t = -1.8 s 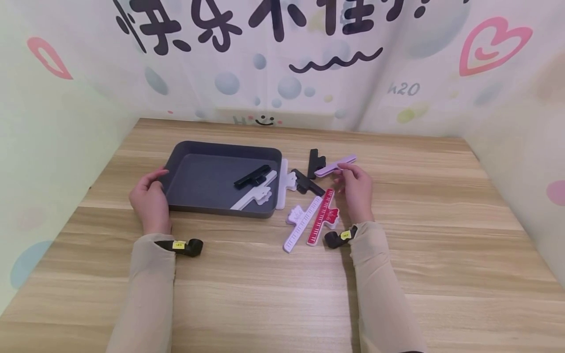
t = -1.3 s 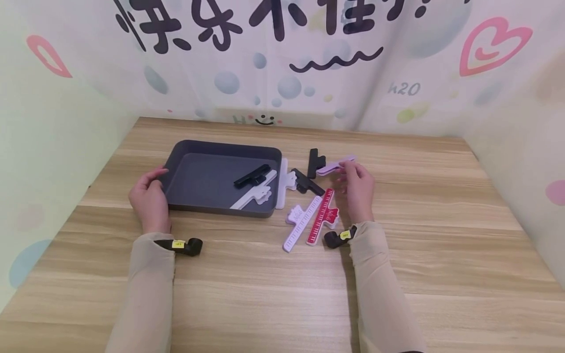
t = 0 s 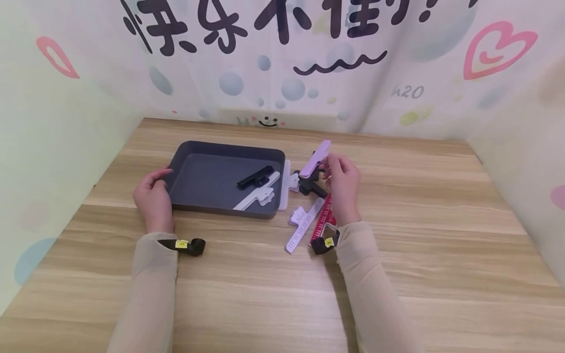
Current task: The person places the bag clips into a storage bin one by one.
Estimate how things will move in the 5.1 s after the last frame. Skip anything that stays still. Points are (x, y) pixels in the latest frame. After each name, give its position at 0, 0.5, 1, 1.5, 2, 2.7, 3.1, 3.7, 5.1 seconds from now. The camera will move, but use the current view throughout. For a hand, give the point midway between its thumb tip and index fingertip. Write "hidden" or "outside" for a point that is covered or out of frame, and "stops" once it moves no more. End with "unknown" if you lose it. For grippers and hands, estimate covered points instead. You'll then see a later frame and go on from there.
long purple bag clip: (315, 160) (292, 165) (263, 174) (246, 179) (248, 178) (249, 180) (246, 180) (244, 182) (232, 162)
right hand: (326, 157) (299, 163) (269, 176) (252, 184) (250, 184) (250, 184) (244, 190) (243, 194) (254, 185)

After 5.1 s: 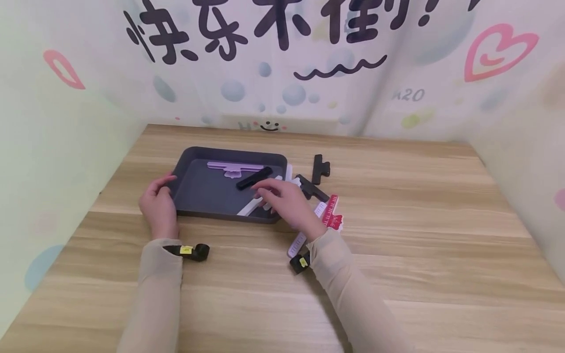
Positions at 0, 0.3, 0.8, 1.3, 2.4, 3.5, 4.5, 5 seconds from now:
red patterned bag clip: (329, 216) (329, 216) (329, 216) (329, 216) (324, 221) (331, 205) (329, 188) (329, 190)
right hand: (256, 190) (273, 176) (304, 167) (330, 182) (335, 222) (343, 210) (339, 196) (338, 196)

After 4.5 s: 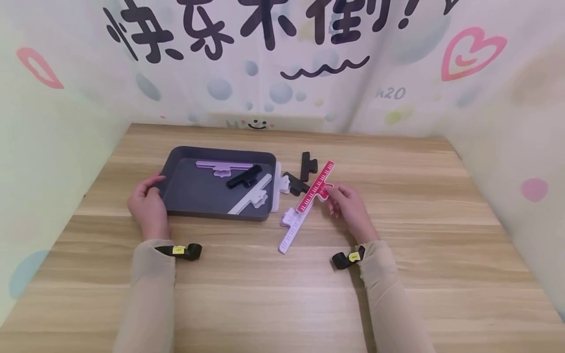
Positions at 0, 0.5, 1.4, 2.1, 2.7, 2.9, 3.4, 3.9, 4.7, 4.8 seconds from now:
red patterned bag clip: (317, 186) (317, 188) (315, 178) (314, 180) (300, 176) (290, 175) (270, 177) (256, 176) (243, 183) (243, 183)
right hand: (327, 193) (326, 193) (323, 181) (324, 183) (309, 183) (299, 183) (280, 184) (263, 185) (248, 192) (248, 192)

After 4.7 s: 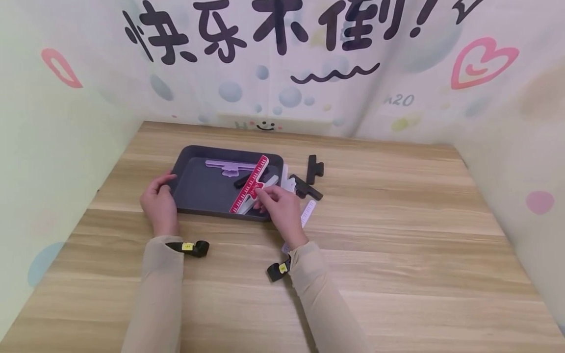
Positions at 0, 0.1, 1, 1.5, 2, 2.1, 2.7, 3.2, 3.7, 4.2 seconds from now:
long lilac patterned bag clip: (305, 218) (305, 218) (305, 218) (305, 218) (305, 218) (305, 218) (305, 218) (305, 230) stops
right hand: (256, 193) (256, 193) (258, 192) (265, 189) (289, 180) (293, 181) (292, 199) (290, 208) stops

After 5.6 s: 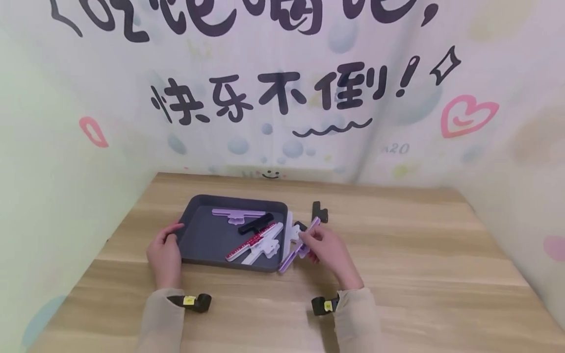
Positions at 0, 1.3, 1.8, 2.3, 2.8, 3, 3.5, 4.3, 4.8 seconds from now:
long lilac patterned bag clip: (300, 245) (261, 225) (254, 226) (234, 242) (219, 243) stops
right hand: (301, 239) (268, 229) (259, 232) (255, 238) (257, 239) (262, 237) (276, 229) (297, 225) (299, 227)

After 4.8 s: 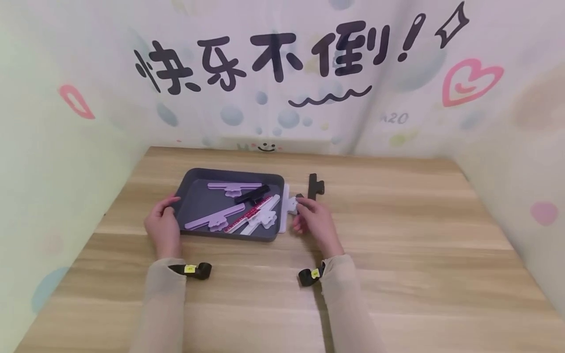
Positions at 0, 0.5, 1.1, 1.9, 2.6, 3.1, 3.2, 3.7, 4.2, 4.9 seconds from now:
short black bag clip: (301, 199) (298, 202) (309, 203) (309, 200) (314, 197) (303, 193) (302, 192) (296, 190) (272, 194) (257, 198)
right hand: (296, 202) (295, 205) (301, 204) (305, 201) (312, 197) (300, 195) (300, 195) (295, 193) (268, 200) (250, 212)

